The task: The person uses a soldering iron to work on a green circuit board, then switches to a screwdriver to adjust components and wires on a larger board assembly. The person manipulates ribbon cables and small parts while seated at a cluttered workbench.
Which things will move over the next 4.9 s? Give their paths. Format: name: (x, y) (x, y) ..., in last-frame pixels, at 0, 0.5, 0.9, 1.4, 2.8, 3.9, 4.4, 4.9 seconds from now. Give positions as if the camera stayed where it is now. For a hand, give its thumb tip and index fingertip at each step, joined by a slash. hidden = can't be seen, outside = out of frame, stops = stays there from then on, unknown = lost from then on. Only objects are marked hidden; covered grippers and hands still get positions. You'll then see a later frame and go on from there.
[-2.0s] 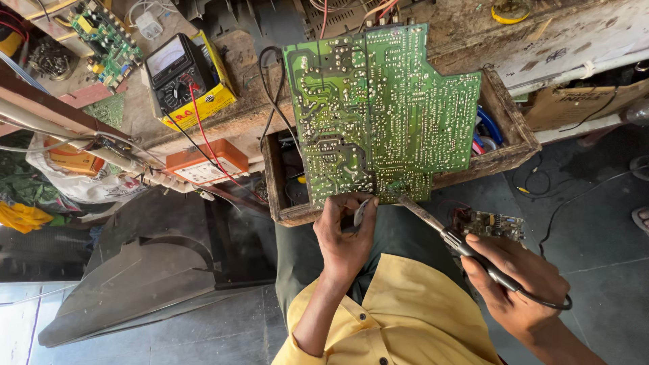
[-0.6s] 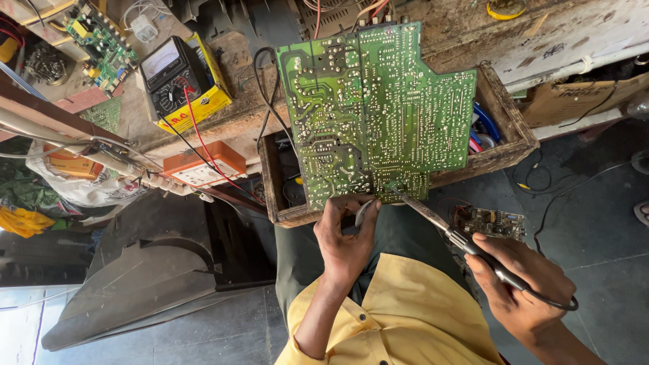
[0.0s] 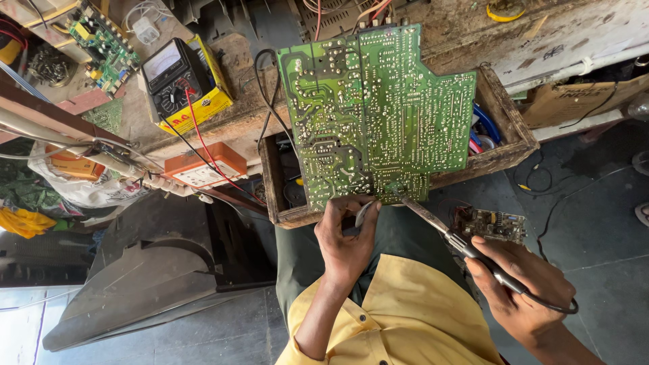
soldering iron: (473, 252) (473, 251) (473, 254) (473, 254) (525, 208) (459, 149) (444, 146) (449, 143)
small blue solder wick spool: (363, 213) (363, 213) (364, 213) (365, 213) (369, 237) (378, 230) stops
left hand: (377, 204)/(357, 208) (378, 203)/(358, 207) (378, 203)/(357, 206) (378, 203)/(357, 206) (384, 229)/(368, 225) (374, 207)/(386, 217) (373, 206)/(386, 215) (373, 206)/(386, 211)
right hand: (471, 256)/(482, 237) (472, 256)/(483, 238) (472, 259)/(482, 240) (471, 259)/(482, 240) (568, 204)/(545, 212) (475, 121)/(478, 138) (453, 117)/(458, 133) (457, 110)/(462, 129)

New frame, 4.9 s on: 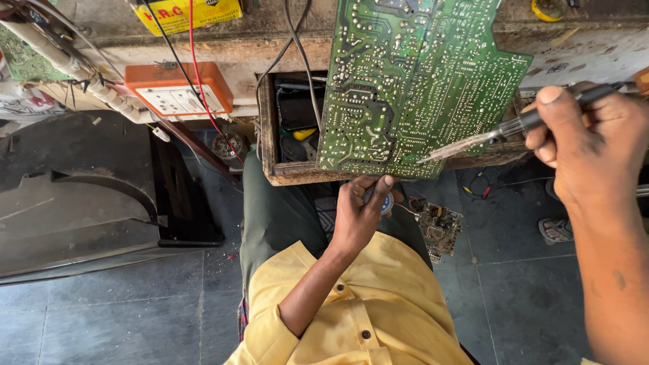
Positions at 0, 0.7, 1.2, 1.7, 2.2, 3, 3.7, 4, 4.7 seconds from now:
soldering iron: (517, 125) (519, 120) (508, 124) (507, 124) (510, 123) (508, 123) (531, 122) (524, 124) (524, 136)
right hand: (546, 89)/(538, 112) (549, 83)/(545, 112) (535, 92)/(526, 114) (535, 91)/(526, 115) (540, 88)/(531, 109) (536, 90)/(527, 110) (563, 88)/(551, 112) (553, 91)/(545, 116) (550, 103)/(546, 125)

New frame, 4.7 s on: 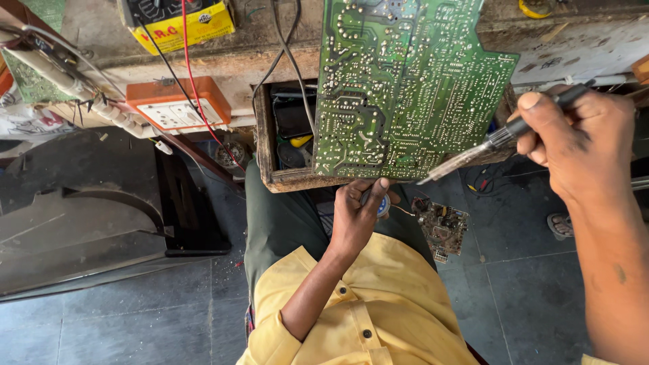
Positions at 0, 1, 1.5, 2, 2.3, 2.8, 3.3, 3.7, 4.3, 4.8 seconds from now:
large green circuit board: (402, 81) (402, 83) (402, 83) (436, 84) (436, 84) (436, 84) (431, 99) (423, 97) (441, 151) (446, 149)
soldering iron: (507, 133) (515, 124) (511, 125) outside outside outside outside outside outside outside
small blue solder wick spool: (382, 205) (381, 207) (381, 207) (295, 185) (292, 149) (288, 158) stops
left hand: (385, 179)/(392, 187) (386, 182)/(394, 187) (384, 182)/(394, 186) (295, 179)/(304, 161) (297, 143)/(292, 122) (283, 120)/(277, 101) (334, 79)/(319, 40) (322, 86)/(322, 31) (338, 176)/(341, 155) (348, 210)/(351, 191)
right hand: (527, 99)/(526, 121) (543, 90)/(535, 113) (531, 98)/(526, 119) outside outside outside outside outside (577, 155)/(529, 172) (576, 117)/(553, 90)

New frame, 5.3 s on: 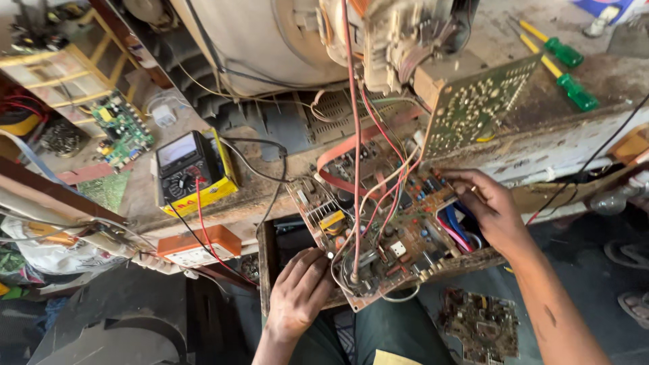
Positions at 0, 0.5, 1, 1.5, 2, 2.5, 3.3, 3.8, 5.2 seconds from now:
large green circuit board: (373, 221) (376, 214) (387, 220) (382, 218) (382, 218) (366, 213) (373, 215) (374, 217) (380, 219)
long yellow screwdriver with green handle: (555, 70) (555, 70) (555, 70) (555, 70) (552, 77) (549, 200) (480, 233) (466, 230) (476, 234)
pink ribbon cable: (322, 160) (322, 160) (329, 160) (351, 88) (372, 95) (387, 100) (362, 86) (363, 91) (379, 113)
left hand: (330, 286)/(331, 268) (324, 276)/(329, 264) (344, 210)/(324, 165) (362, 110)/(362, 94) (373, 105)/(373, 109) (368, 111)/(370, 92) (369, 101)/(358, 135) (367, 106)/(360, 136) (377, 126)/(359, 136)
right hand: (456, 190)/(445, 177) (427, 222)/(420, 207) (437, 191)/(430, 181) (509, 148)/(509, 138) (563, 98)/(573, 93) (522, 235)/(509, 235) (539, 282)/(541, 266) (528, 282)/(526, 260) (530, 297)/(526, 263)

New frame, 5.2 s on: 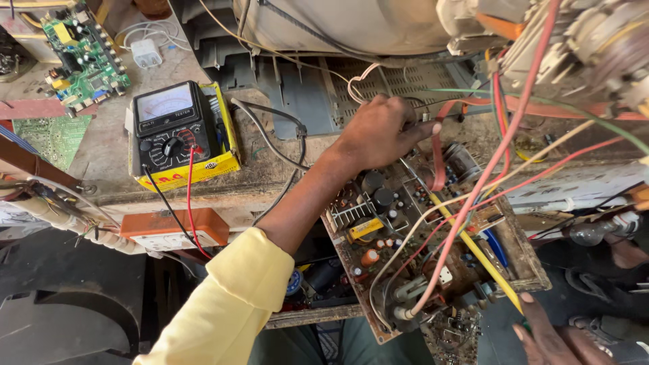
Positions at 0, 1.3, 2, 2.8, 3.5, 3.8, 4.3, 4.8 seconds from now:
long yellow screwdriver with green handle: (485, 262) (496, 254) (483, 259) (488, 268) (598, 193) outside (633, 144) (633, 144)
pink ribbon cable: (441, 114) (410, 210) stops
left hand: (441, 130)/(407, 134) (396, 138)/(407, 138) (397, 146)/(418, 133) (430, 142)/(426, 135) (411, 139)/(408, 125) (404, 127)/(397, 125) (279, 279)/(290, 270) (339, 302)/(335, 286)
right hand: (526, 336)/(532, 303) (544, 320)/(545, 289) (531, 326)/(540, 300) (561, 356)/(553, 324) unknown

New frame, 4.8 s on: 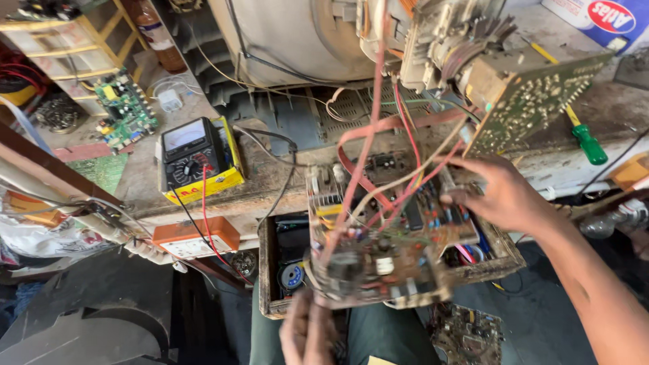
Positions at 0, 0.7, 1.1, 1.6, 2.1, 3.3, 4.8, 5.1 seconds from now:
large green circuit board: (383, 231) (365, 256) (361, 256) (363, 249) (368, 248) (370, 250) (381, 255) (382, 258)
left hand: (324, 296)/(322, 283) (287, 211)/(297, 207) (265, 234)/(264, 232) (386, 307)/(385, 299) (422, 282)/(420, 257) (430, 261)/(426, 264) (442, 266)/(436, 257) (441, 269)/(437, 258)
right hand: (442, 195)/(437, 157) (433, 315)/(445, 293) (444, 248)/(436, 226) (437, 254)/(424, 225) (437, 254)/(424, 229) (441, 260)/(427, 231) (444, 262)/(433, 236) (444, 264)/(434, 238)

